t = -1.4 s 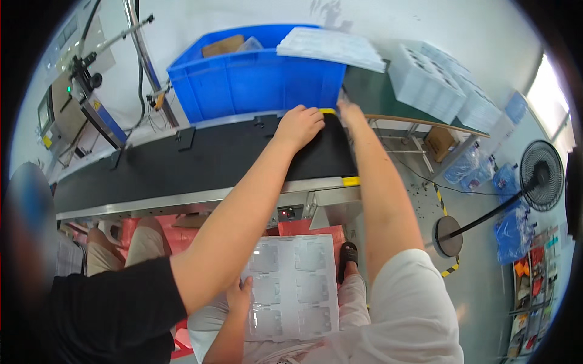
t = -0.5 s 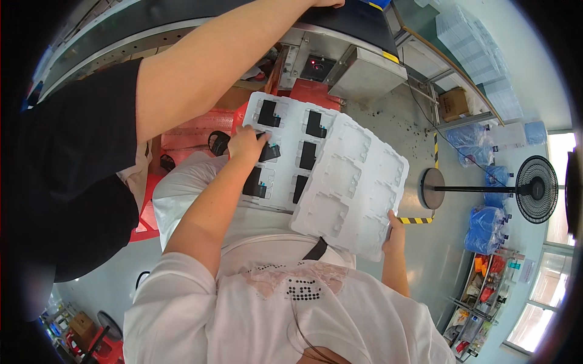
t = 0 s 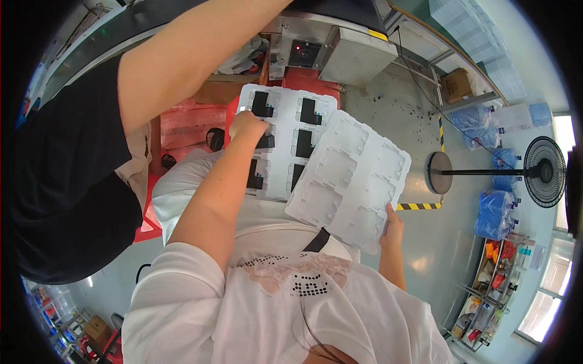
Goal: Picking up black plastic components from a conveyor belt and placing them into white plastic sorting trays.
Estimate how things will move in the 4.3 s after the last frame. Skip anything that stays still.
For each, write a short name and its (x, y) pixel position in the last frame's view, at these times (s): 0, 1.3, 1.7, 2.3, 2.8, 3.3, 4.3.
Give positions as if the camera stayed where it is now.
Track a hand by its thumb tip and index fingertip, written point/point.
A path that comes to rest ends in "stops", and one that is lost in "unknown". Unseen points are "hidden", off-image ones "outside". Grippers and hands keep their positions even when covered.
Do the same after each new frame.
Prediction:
white plastic tray: (350, 180) (284, 145) (282, 150) (279, 147) stops
black plastic component: hidden hidden hidden (279, 139) (280, 133) (276, 140) (255, 110)
left hand: (264, 125)/(248, 121) (235, 154)/(231, 145) (233, 161)/(229, 158) (237, 155)/(230, 144) (277, 153)/(267, 141) (268, 150)/(272, 133) (251, 102)/(243, 106)
right hand: (389, 205)/(382, 206) (330, 160)/(337, 160) (338, 153)/(346, 157) (306, 125)/(308, 120) (283, 134)/(295, 132) (277, 162)/(283, 148) (301, 122)/(321, 117)

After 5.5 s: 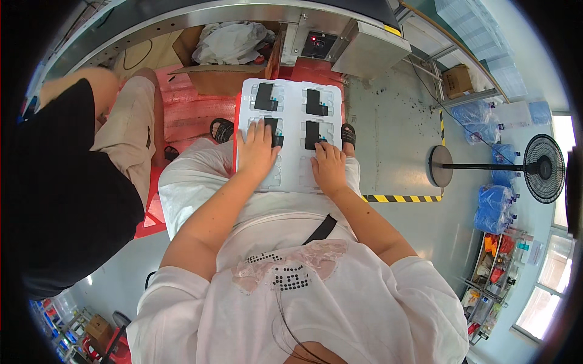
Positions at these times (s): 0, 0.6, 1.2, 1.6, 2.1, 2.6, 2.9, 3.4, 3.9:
black plastic component: hidden hidden hidden hidden outside (239, 38) (250, 87) (266, 151) (263, 170)
black plastic component: hidden hidden hidden hidden outside outside (391, 28) (310, 171) (310, 170)
left hand: (275, 147)/(265, 127) (272, 149)/(275, 125) (259, 147)/(260, 141) (263, 146)/(277, 128) (262, 152)/(264, 132) outside outside (257, 134)/(259, 129) (269, 177)/(258, 154)
right hand: (312, 162)/(316, 144) (312, 166)/(316, 148) (311, 165)/(315, 147) (312, 164)/(315, 146) (334, 71)/(341, 50) outside (391, 31)/(391, 22) (315, 175)/(311, 160) (320, 197)/(315, 183)

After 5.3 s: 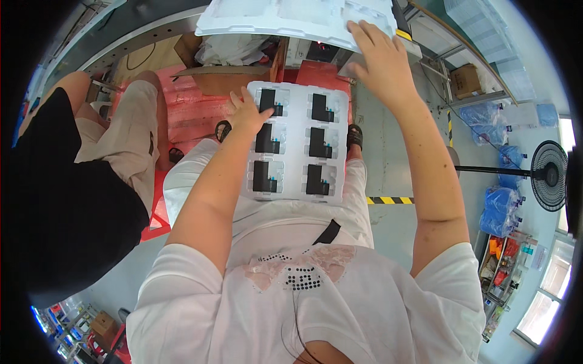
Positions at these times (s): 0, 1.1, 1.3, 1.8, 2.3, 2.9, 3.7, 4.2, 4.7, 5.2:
white plastic tray: (296, 18) (291, 141) stops
black plastic component: hidden outside outside outside outside (304, 73) (313, 108) (316, 108) (313, 103) (313, 103)
black plastic component: hidden (104, 22) (104, 22) (104, 22) (104, 22) (169, 47) (269, 108) (268, 106) (260, 102) (260, 102)
left hand: (267, 112)/(240, 90) (240, 134)/(233, 129) (240, 133)/(234, 132) (242, 149)/(235, 153) (235, 125)/(227, 121) outside (267, 94)/(268, 89) (270, 119)/(257, 90) (258, 105)/(245, 81) outside
right hand: (359, 54)/(355, 27) (337, 155)/(347, 150) (338, 152)/(341, 155) (344, 149)/(348, 152) outside (314, 78)/(308, 59) (315, 141)/(317, 123) (317, 141)/(320, 123) outside outside

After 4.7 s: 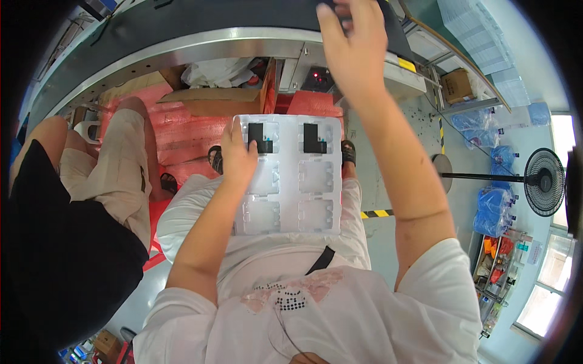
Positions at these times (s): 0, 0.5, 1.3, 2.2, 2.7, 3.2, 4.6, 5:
black plastic component: hidden hidden (272, 156) (258, 177) stops
black plastic component: hidden hidden hidden hidden hidden (328, 146) (310, 205) (310, 208)
left hand: (254, 138)/(240, 113) outside (259, 140)/(267, 127) (260, 184)/(230, 162) (209, 1)/outside unknown
right hand: (327, 12)/outside outside (316, 201)/(317, 180) (325, 26)/(328, 24) outside (352, 138)/(348, 127) (319, 228)/(313, 216) (316, 228)/(310, 214)

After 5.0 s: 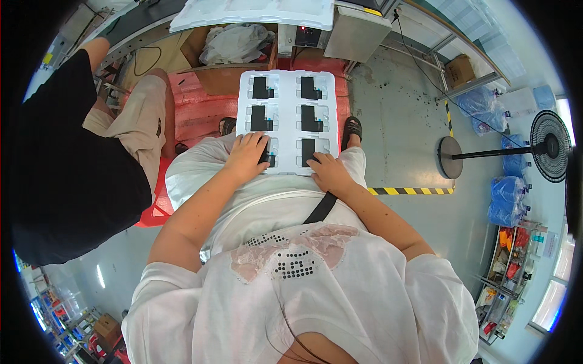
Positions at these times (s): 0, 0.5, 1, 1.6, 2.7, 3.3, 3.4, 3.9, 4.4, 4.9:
white plastic tray: (255, 12) (255, 12) (324, 39) (335, 112) (284, 134) (291, 121) stops
black plastic component: hidden hidden hidden hidden outside outside (350, 33) (310, 96) (313, 91) (312, 81)
black plastic component: hidden hidden hidden hidden outside (256, 12) (255, 20) (252, 64) (268, 89) (267, 79)
left hand: (266, 164)/(267, 137) (270, 164)/(269, 140) (261, 131)/(257, 112) (255, 116)/(254, 112) (234, 144)/(226, 143) outside outside (255, 48)/(254, 47) (278, 92)/(273, 78) outside
right hand: (316, 176)/(310, 162) (337, 48)/(336, 13) (290, 78)/(286, 55) (403, 128)/(402, 123) (380, 30)/(375, 44) outside (367, 28)/(363, 22) (319, 95)/(309, 84) (321, 107)/(313, 93) outside

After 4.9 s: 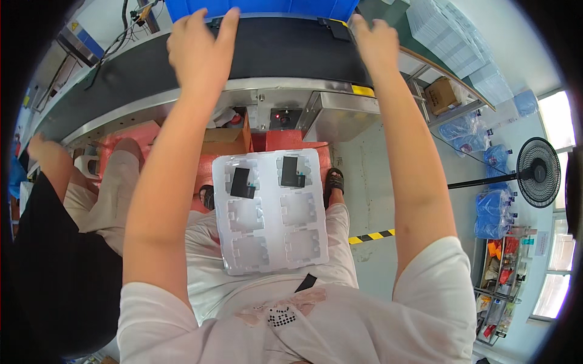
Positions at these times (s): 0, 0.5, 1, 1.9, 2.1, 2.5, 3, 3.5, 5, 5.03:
black plastic component: (241, 183) (241, 183) (241, 183) (241, 183) (241, 183) (241, 183) (246, 174) (247, 171) (238, 173) (238, 173)
black plastic component: (337, 29) (353, 68) (297, 205) (298, 198) (296, 206) (295, 206) (291, 204) stops
black plastic component: (214, 25) (224, 139) (240, 215) (246, 213) (244, 215) (248, 213) (240, 214) stops
black plastic component: (91, 77) hidden hidden hidden hidden hidden hidden (324, 73) (297, 244) (297, 244)
black plastic component: hidden hidden hidden hidden hidden hidden (199, 32) hidden (260, 221) (259, 226)
left hand: (229, 23)/(207, 22) (229, 31)/(217, 27) (236, 203)/(236, 195) (246, 221)/(247, 205) (242, 220)/(243, 204) (245, 207)/(246, 189) (256, 183)/(251, 162) (247, 183)/(247, 163) (222, 234)/(216, 226) (219, 234)/(212, 227)
right hand: (355, 22)/(366, 27) (349, 75)/(346, 64) (303, 209)/(297, 192) (310, 210)/(306, 199) (308, 219)/(301, 206) (309, 209)/(299, 197) (321, 18)/(339, 17) (355, 81)/(351, 68) (260, 225)/(250, 213) (257, 231)/(248, 220)

